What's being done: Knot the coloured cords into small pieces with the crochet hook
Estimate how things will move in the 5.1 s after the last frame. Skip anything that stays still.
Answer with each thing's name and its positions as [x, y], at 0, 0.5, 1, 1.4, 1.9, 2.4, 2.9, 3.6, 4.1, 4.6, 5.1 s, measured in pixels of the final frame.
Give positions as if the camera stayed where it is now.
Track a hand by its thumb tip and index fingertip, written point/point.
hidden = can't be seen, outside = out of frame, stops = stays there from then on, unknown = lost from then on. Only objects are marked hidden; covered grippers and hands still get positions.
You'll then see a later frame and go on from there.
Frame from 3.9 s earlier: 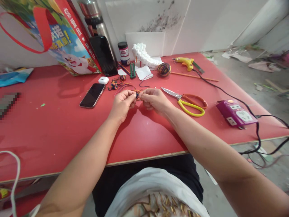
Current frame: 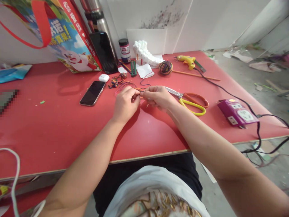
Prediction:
green-handled crochet hook: hidden hidden hidden [148, 103] [149, 103] [148, 104] hidden hidden hidden [155, 88] [154, 88]
left hand: [137, 96]/[140, 98] [139, 95]/[139, 96] [140, 93]/[138, 93] [140, 95]/[139, 92] [145, 94]/[139, 95] [141, 94]/[138, 97] [139, 93]/[138, 93] [139, 96]/[139, 98] [135, 98]/[138, 100] [130, 82]/[129, 94] [128, 87]/[128, 91]
right hand: [140, 93]/[145, 96] [138, 95]/[146, 98] [137, 93]/[144, 96] [139, 93]/[145, 96] [140, 93]/[144, 96] [140, 94]/[146, 95] [140, 94]/[145, 96] [139, 95]/[139, 93] [141, 98]/[142, 99] [136, 98]/[142, 99] [131, 102]/[140, 102]

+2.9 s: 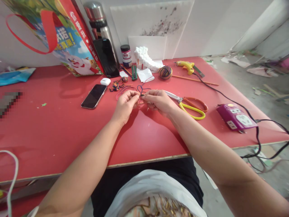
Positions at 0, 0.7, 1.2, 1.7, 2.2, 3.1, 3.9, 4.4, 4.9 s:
multicoloured knotted cord: [141, 96] [140, 99] [140, 100] [141, 100] [140, 101] [138, 101] [138, 102] [139, 100] [142, 99]
left hand: [140, 96]/[139, 97] [140, 100]/[139, 102] [135, 101]/[139, 104] [131, 86]/[130, 98] [129, 91]/[129, 95] [130, 93]/[128, 89] [129, 93]/[128, 89] [134, 92]/[132, 96] [143, 97]/[140, 98]
right hand: [140, 98]/[146, 100] [140, 99]/[140, 97] [142, 101]/[143, 102] [137, 102]/[142, 102] [132, 105]/[141, 106] [133, 106]/[140, 107] [131, 108]/[140, 108] [140, 95]/[146, 95] [139, 94]/[143, 94]

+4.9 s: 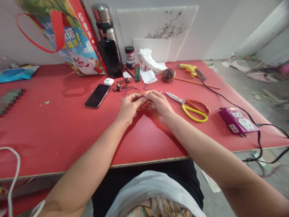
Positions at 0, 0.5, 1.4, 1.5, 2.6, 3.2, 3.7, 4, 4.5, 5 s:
green-handled crochet hook: [160, 93] [151, 107] [151, 107] [150, 108] hidden hidden hidden hidden hidden [150, 109]
left hand: [147, 98]/[144, 99] [146, 101]/[141, 101] [143, 97]/[141, 100] [143, 98]/[141, 101] [147, 96]/[142, 100] [147, 97]/[144, 101] [148, 96]/[143, 100] [147, 96]/[143, 101] [145, 92]/[143, 100] [145, 95]/[142, 101]
right hand: [143, 95]/[147, 95] [149, 91]/[153, 93] [145, 100]/[143, 97] [143, 99]/[144, 99] [141, 99]/[149, 101] [143, 102]/[145, 101] [141, 101]/[146, 101] [142, 100]/[147, 100] [141, 100]/[147, 100] [142, 101]/[146, 104]

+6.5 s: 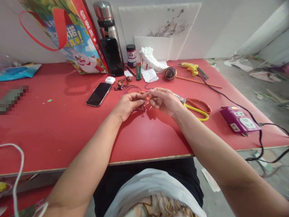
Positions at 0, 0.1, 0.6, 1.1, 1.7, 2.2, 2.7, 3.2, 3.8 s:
left hand: [148, 101]/[144, 98] [150, 102]/[146, 100] [151, 104]/[146, 106] [150, 100]/[147, 102] [151, 105]/[146, 105] [144, 96]/[141, 98] [145, 98]/[143, 99] stops
right hand: [148, 91]/[152, 96] [147, 89]/[151, 95] [148, 92]/[154, 95] [149, 89]/[155, 94] [150, 89]/[155, 94] [148, 95]/[150, 93] [144, 98]/[148, 98] stops

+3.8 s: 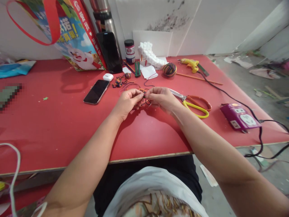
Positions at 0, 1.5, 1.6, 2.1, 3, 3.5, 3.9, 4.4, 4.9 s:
right hand: [142, 97]/[147, 97] [144, 95]/[153, 96] [144, 95]/[151, 96] [144, 97]/[148, 96] [144, 95]/[151, 96] [143, 98]/[148, 96] stops

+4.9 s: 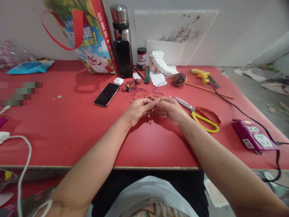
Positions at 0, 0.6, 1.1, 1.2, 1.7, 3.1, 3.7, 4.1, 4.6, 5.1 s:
multicoloured knotted cord: [154, 108] [150, 105] [152, 103] [151, 101] [154, 104] [158, 107] [156, 104] [154, 102] [155, 101] [158, 105]
green-handled crochet hook: [169, 98] [163, 94] hidden hidden hidden [163, 105] [164, 105] [163, 105] [163, 105] hidden
left hand: [161, 101]/[153, 107] [154, 98]/[148, 108] [159, 99]/[151, 106] [158, 99]/[150, 105] [159, 100]/[151, 105] [160, 107]/[155, 105] [158, 102]/[152, 102] [155, 100]/[150, 99] [157, 100]/[150, 98] [160, 104]/[155, 102]
right hand: [153, 104]/[159, 106] [147, 106]/[151, 108] [152, 100]/[155, 103] [151, 101]/[155, 103] [153, 100]/[156, 103] [165, 97]/[164, 95] [168, 97]/[166, 95] [158, 102]/[158, 101] [158, 98]/[162, 99] [153, 100]/[156, 102]

